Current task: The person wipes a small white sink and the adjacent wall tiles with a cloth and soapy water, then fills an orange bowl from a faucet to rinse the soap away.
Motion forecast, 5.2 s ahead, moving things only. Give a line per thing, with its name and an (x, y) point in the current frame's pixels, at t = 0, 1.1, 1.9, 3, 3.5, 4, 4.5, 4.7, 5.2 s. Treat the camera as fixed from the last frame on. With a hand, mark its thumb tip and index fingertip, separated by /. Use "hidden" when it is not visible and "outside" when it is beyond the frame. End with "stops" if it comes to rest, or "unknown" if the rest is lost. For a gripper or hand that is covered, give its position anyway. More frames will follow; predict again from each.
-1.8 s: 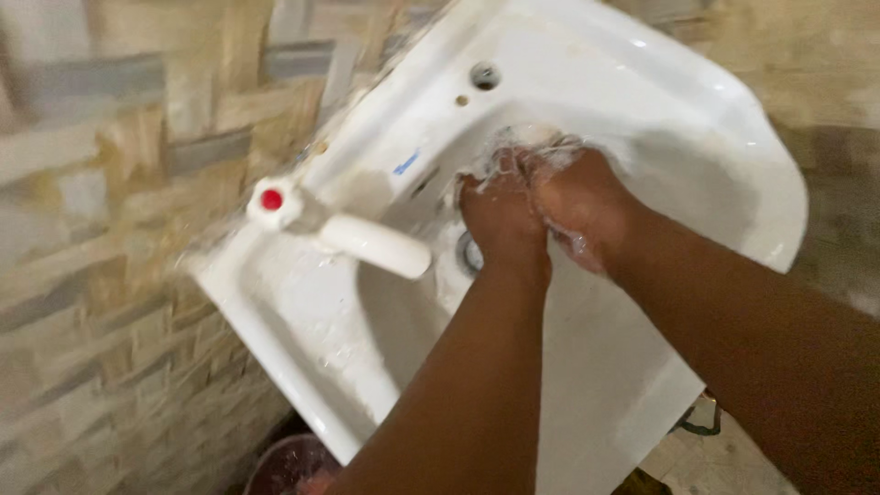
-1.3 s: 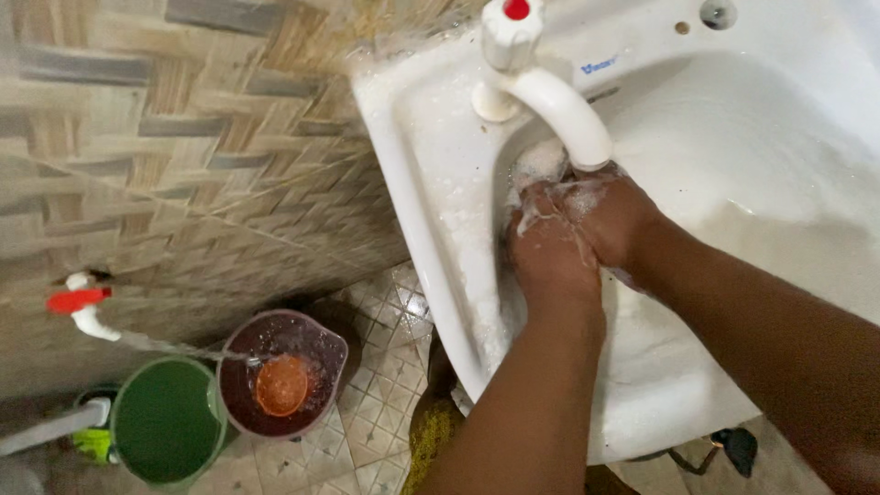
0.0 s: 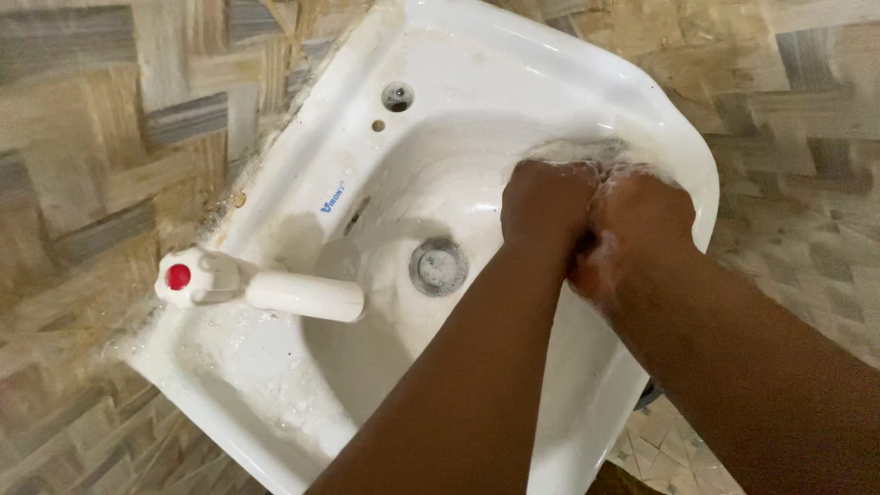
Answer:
soapy scrubbing cloth: (577, 153) (335, 310) (502, 176) (367, 316) (354, 351) hidden hidden hidden hidden
left hand: (591, 166)/(574, 191) (359, 324)/(397, 327) (504, 171)/(551, 204) (368, 343)/(410, 350) (361, 375)/(392, 374) (277, 410)/(302, 394) outside outside outside
right hand: (591, 182)/(591, 194) (305, 321)/(326, 309) (503, 239)/(517, 224) (427, 359)/(428, 340) (399, 379)/(407, 359) (257, 453)/(316, 439) outside outside (146, 489)/(162, 470)

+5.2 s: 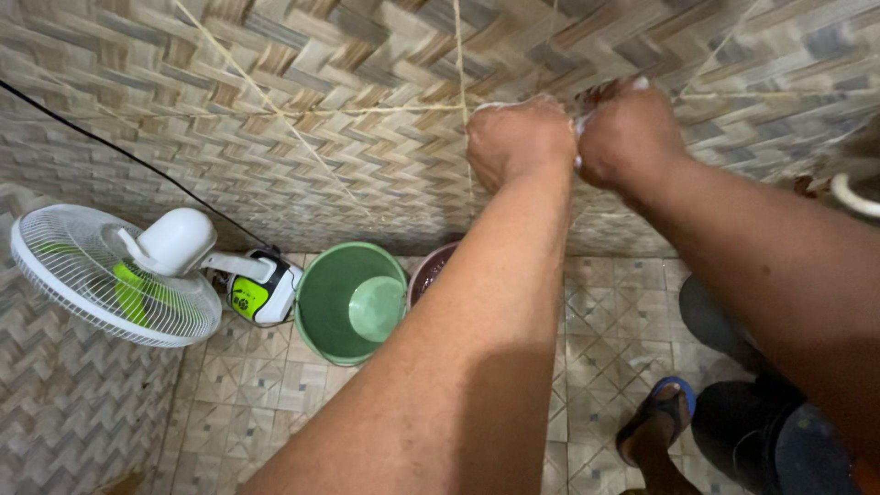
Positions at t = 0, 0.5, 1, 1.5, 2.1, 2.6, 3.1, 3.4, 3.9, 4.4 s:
left hand: (545, 103)/(521, 125) (539, 119)/(538, 137) (543, 123)/(546, 139) (560, 117)/(558, 130) (559, 121)/(558, 128) (589, 106)/(574, 124) (574, 107)/(559, 119) (542, 97)/(544, 114) (561, 112)/(551, 116) (596, 128)/(584, 131)
right hand: (587, 142)/(602, 140) (562, 156)/(576, 145) (567, 154)/(578, 138) (585, 142)/(604, 134) (584, 134)/(589, 137) (557, 120)/(549, 129) (605, 107)/(574, 122) (662, 153)/(622, 160) (611, 189)/(587, 201) (581, 157)/(564, 167)

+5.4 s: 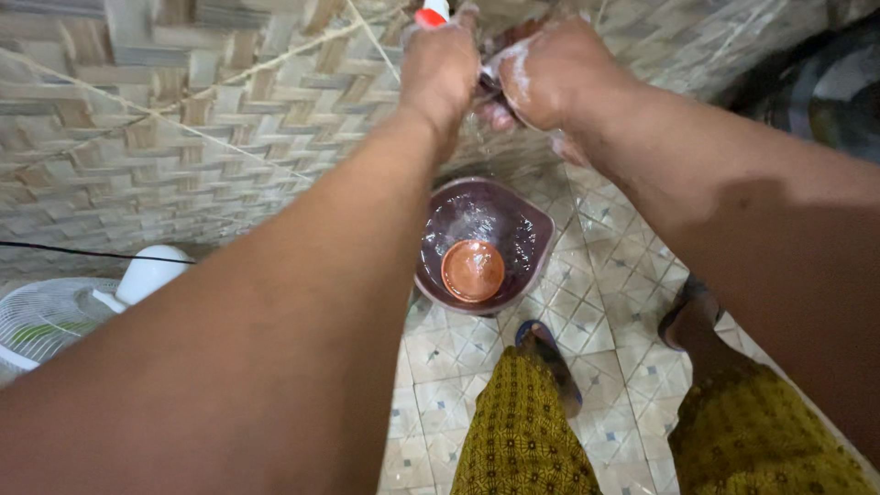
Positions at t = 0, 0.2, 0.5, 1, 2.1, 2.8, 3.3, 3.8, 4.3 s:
red tap handle: (430, 18) (455, 27) (451, 15) hidden (438, 38) outside outside stops
left hand: (470, 30)/(481, 59) (487, 46)/(487, 62) (472, 64)/(465, 62) (456, 68)/(455, 80) (450, 68)/(437, 68) (547, 225)/(524, 218) (557, 259)/(544, 265) (517, 270)/(510, 270) (482, 274)/(481, 273)
right hand: (482, 60)/(477, 67) (487, 69)/(479, 75) (488, 80)/(476, 86) (513, 63)/(513, 62) (546, 195)/(545, 178) (580, 226)/(558, 198) (582, 247)/(559, 232) (554, 255)/(553, 245) (537, 250)/(545, 245)

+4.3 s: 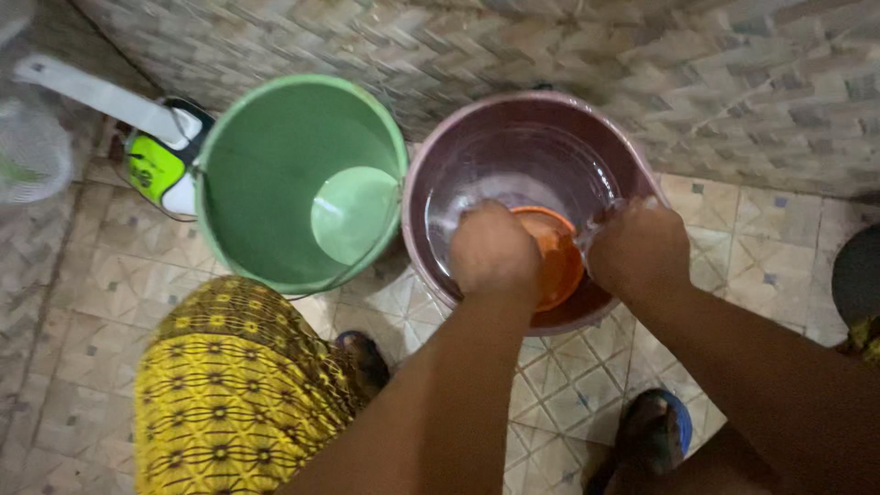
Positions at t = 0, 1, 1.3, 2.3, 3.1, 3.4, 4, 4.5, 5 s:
orange plastic bowl: (545, 257) (540, 250) (540, 243) (708, 63) hidden hidden hidden hidden hidden
left hand: (501, 225)/(497, 225) (477, 217)/(469, 218) (497, 239)/(482, 239) (598, 122)/(544, 147) unknown
right hand: (592, 229)/(604, 229) (595, 234)/(605, 226) (594, 225)/(607, 218) (778, 91)/(792, 65) unknown

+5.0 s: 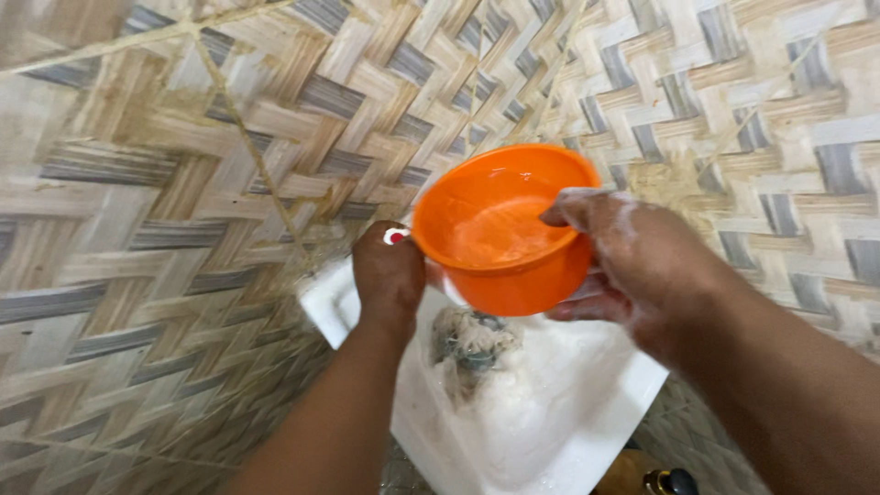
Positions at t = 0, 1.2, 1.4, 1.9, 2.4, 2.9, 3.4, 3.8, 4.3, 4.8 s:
orange plastic bowl: (506, 227) (511, 271) (520, 269) (518, 279) (478, 264) (526, 251) (484, 323) (462, 342) (420, 328) (430, 339)
left hand: (420, 233)/(422, 241) (430, 248)/(435, 242) (441, 257)/(436, 257) (372, 256)/(385, 268) (408, 233)/(413, 229) (325, 284)/(332, 294) (362, 299)/(367, 299) (387, 292)/(417, 315) (357, 316)/(366, 318) (385, 317)/(382, 318)
right hand: (561, 199)/(556, 226) (586, 276)/(584, 296) (589, 272)/(587, 288) (588, 262)/(583, 282) (540, 223)/(545, 235) (579, 267)/(590, 266) (541, 335)/(536, 334) (510, 340)/(511, 355) (479, 323)/(455, 328) (424, 315)/(405, 320)

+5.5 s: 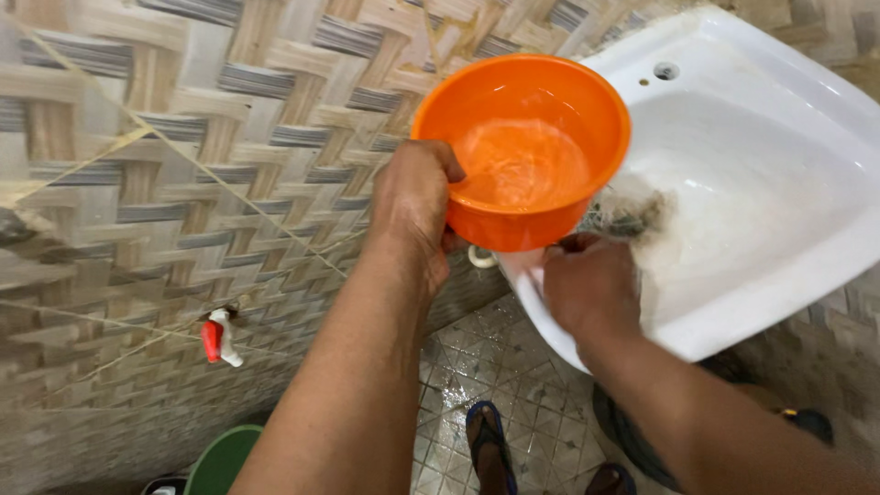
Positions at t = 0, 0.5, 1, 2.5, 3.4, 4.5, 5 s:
orange plastic bowl: (521, 151) (502, 149) (453, 161) (389, 176) (440, 171) (503, 182) (476, 174)
soapy scrubbing cloth: (623, 216) (623, 216) (623, 216) (623, 216) (547, 217) (548, 282) (559, 265)
left hand: (456, 157)/(461, 164) (452, 160)/(452, 162) (386, 180)/(396, 169) (331, 201)/(337, 184) (375, 191)/(363, 174) (439, 188)/(397, 164) (414, 189)/(411, 185)
right hand: (555, 252)/(548, 264) (611, 300)/(629, 340) (545, 208)/(523, 208) (474, 318)/(504, 274) (530, 263)/(543, 203) (559, 232)/(562, 227) (562, 223)/(556, 217)

